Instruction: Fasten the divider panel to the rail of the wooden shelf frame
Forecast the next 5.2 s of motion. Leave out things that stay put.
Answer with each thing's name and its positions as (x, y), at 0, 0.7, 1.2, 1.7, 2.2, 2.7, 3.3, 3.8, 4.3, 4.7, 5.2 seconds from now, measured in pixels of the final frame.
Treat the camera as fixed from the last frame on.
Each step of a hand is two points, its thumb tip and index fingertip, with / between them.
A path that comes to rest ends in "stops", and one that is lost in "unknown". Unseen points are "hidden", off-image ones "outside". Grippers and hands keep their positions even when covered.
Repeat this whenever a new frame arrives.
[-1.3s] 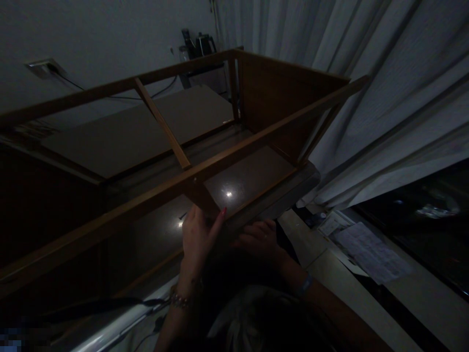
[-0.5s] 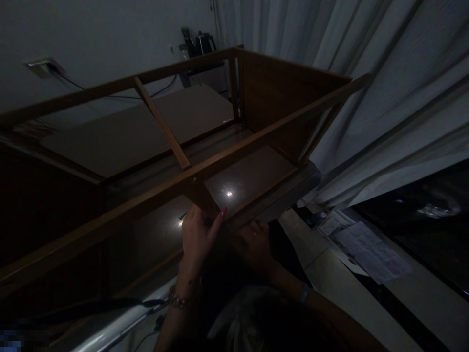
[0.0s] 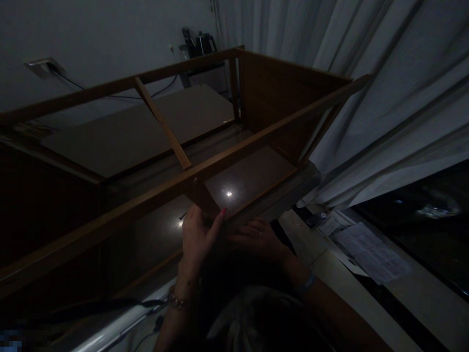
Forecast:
right hand: (236, 245)/(229, 238) (227, 247)/(228, 240) (226, 244)/(229, 243) (227, 247)/(229, 246) (230, 247)/(230, 246) (232, 242)/(228, 243) (231, 244)/(229, 244) (234, 245)/(231, 244) (227, 246)/(227, 242) (234, 241)/(230, 235) (234, 241)/(233, 232)

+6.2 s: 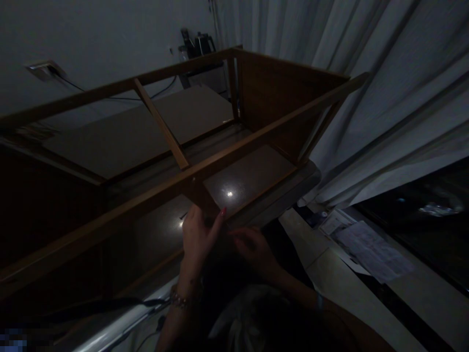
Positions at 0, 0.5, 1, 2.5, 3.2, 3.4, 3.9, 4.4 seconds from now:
right hand: (235, 237)/(230, 234) (234, 242)/(225, 234) (233, 243)/(225, 235) (239, 242)/(231, 235) (235, 242)/(227, 240) (234, 239)/(227, 239) (236, 236)/(237, 227) (238, 240)/(234, 240)

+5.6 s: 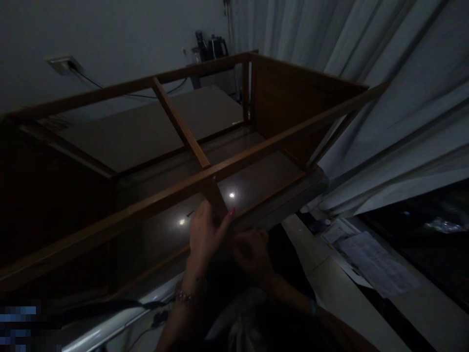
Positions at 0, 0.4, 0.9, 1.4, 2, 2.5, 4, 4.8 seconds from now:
left hand: (231, 211)/(222, 206) (231, 210)/(222, 204) (230, 210)/(221, 204) (231, 210)/(222, 208) (234, 209)/(225, 202) (241, 215)/(227, 205) (232, 210)/(223, 207) (231, 210)/(223, 205)
right hand: (236, 244)/(233, 241) (246, 240)/(239, 231) (240, 244)/(231, 237) (241, 236)/(235, 233) (241, 241)/(234, 231) unknown

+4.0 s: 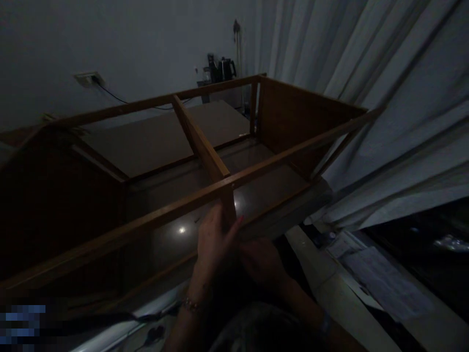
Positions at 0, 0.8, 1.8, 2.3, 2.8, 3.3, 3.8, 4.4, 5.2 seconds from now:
right hand: (244, 258)/(235, 246) (246, 257)/(235, 249) (251, 245)/(247, 241) (248, 248)/(249, 243) (248, 242)/(238, 263) (244, 246)/(240, 255) (236, 256)/(242, 253) (247, 244)/(245, 261) (244, 251)/(245, 253)

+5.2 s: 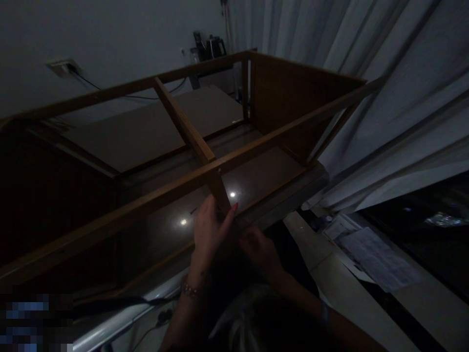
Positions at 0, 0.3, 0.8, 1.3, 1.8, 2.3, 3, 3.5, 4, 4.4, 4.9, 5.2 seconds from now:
small metal hex key: hidden (235, 233) (244, 222) (241, 226) (240, 227) (239, 227) hidden hidden hidden hidden hidden (237, 223)
right hand: (241, 238)/(242, 239) (244, 232)/(242, 236) (250, 229)/(248, 234) (248, 230)/(247, 235) (246, 232)/(247, 238) (243, 233)/(245, 237) (241, 234)/(246, 229) (243, 233)/(252, 235) (241, 232)/(243, 242) (240, 234)/(242, 230) (241, 242)/(237, 237) (240, 245)/(235, 240)

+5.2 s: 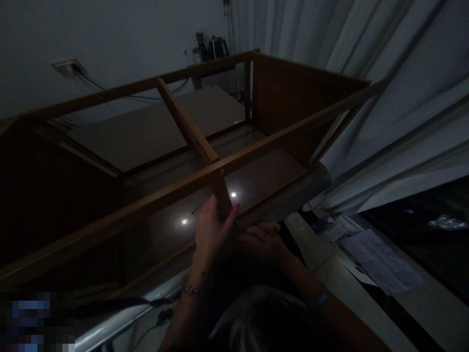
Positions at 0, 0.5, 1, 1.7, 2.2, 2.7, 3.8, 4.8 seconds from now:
right hand: (241, 245)/(236, 241) (243, 243)/(243, 239) (240, 241)/(237, 232) (250, 233)/(243, 227) (245, 237)/(252, 237) (241, 235)/(243, 237) (238, 243)/(234, 237) (244, 238)/(237, 232)

